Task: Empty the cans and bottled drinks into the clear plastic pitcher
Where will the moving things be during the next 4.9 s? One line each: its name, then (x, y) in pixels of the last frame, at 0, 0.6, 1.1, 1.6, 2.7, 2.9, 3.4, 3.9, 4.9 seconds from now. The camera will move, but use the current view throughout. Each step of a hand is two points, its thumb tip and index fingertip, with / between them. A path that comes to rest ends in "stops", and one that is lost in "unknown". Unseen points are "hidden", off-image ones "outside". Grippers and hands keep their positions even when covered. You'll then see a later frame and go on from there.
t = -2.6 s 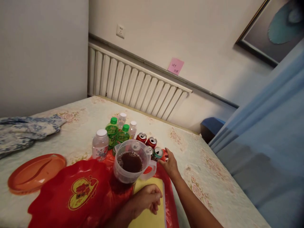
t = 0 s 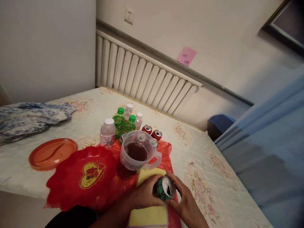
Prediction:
green drink can: (164, 188) (159, 188) (156, 187) (155, 189) (155, 177) (156, 175) (158, 172) (157, 174) (157, 175)
clear plastic pitcher: (135, 155) (135, 155) (137, 154) (133, 153) (203, 183) (204, 198) (197, 202) (193, 200) (192, 200)
left hand: (161, 205)/(166, 178) (157, 204)/(161, 177) (154, 204)/(158, 179) (155, 207)/(157, 182) (155, 189)/(155, 168) (156, 188)/(155, 167) (156, 185)/(157, 164) stops
right hand: (170, 200)/(166, 173) (165, 197)/(164, 172) (160, 156)/(154, 161) (151, 149)/(153, 160) (235, 169)/(244, 192) (232, 184)/(241, 207) (220, 187)/(234, 207) (214, 186)/(228, 203) (210, 185)/(225, 201)

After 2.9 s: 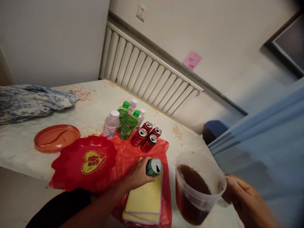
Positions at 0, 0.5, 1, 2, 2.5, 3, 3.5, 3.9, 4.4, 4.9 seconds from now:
clear plastic pitcher: (198, 188) (191, 191) (187, 190) (186, 190) stops
right hand: (223, 177)/(228, 197) (212, 181)/(222, 198) (207, 179)/(217, 194) (204, 178)/(215, 193) (203, 179)/(214, 193) (203, 180)/(214, 194) (203, 180)/(214, 193) stops

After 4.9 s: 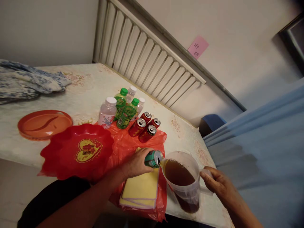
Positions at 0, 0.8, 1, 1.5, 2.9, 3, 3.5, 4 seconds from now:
green drink can: (153, 159) (153, 159) (153, 158) (152, 163) (152, 178) (154, 175) (160, 167) (168, 164)
clear plastic pitcher: (182, 182) (182, 179) (183, 173) (180, 146) (138, 135) stops
left hand: (151, 169)/(154, 152) (150, 168)/(154, 151) (150, 169)/(153, 151) (149, 175)/(154, 155) (148, 195)/(154, 169) (149, 192)/(155, 166) (157, 181)/(160, 161) (158, 173)/(159, 154)
right hand: (199, 171)/(208, 183) (201, 170)/(210, 184) (207, 163)/(212, 179) (203, 144)/(207, 156) (165, 136)/(159, 136) (172, 144)/(166, 141) (160, 180)/(165, 163) (165, 171)/(169, 159)

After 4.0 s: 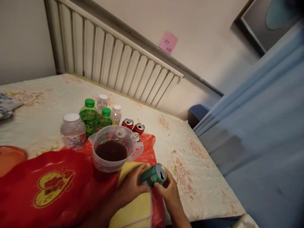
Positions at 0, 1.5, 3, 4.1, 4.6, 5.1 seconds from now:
green drink can: (155, 175) (161, 143) stops
red can with black rim: (135, 139) (135, 139) hidden (160, 215) (170, 227) outside
left hand: (148, 187)/(147, 164) (142, 184)/(146, 173) (141, 187)/(146, 178) outside/(162, 203) outside/(169, 211) outside/(172, 218)
right hand: (155, 183)/(158, 166) (158, 148)/(161, 144) unknown

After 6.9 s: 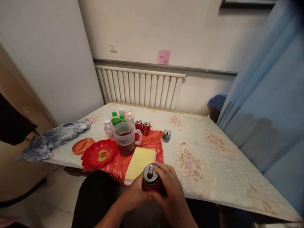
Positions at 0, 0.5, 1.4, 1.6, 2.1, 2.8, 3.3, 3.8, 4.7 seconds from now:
red can with black rim: (152, 177) (151, 178) (148, 179) (147, 180) (145, 181) (147, 179) stops
left hand: (160, 200)/(158, 171) (159, 201)/(158, 171) (156, 199)/(155, 170) (156, 200)/(155, 171) (153, 197)/(155, 172) (155, 194)/(153, 167) (154, 191)/(151, 165) (150, 198)/(151, 166) (137, 174)/(148, 167)
right hand: (150, 190)/(152, 167) (151, 190)/(151, 168) (148, 191)/(148, 169) (147, 191)/(147, 170) (147, 190)/(143, 173) (147, 189)/(147, 170) (148, 188)/(148, 169) (153, 187)/(154, 166) (147, 189)/(154, 165)

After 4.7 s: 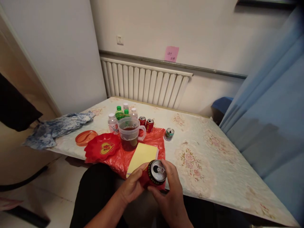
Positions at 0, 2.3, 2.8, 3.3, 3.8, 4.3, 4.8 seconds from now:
red can with black rim: (154, 174) (151, 175) (151, 175) (153, 173) (154, 174) (151, 178) (150, 179)
right hand: (152, 184)/(161, 162) (155, 183)/(156, 171) (153, 185)/(157, 169) (152, 185)/(161, 165) (153, 185)/(161, 163) (147, 189)/(159, 165) (146, 190)/(157, 166)

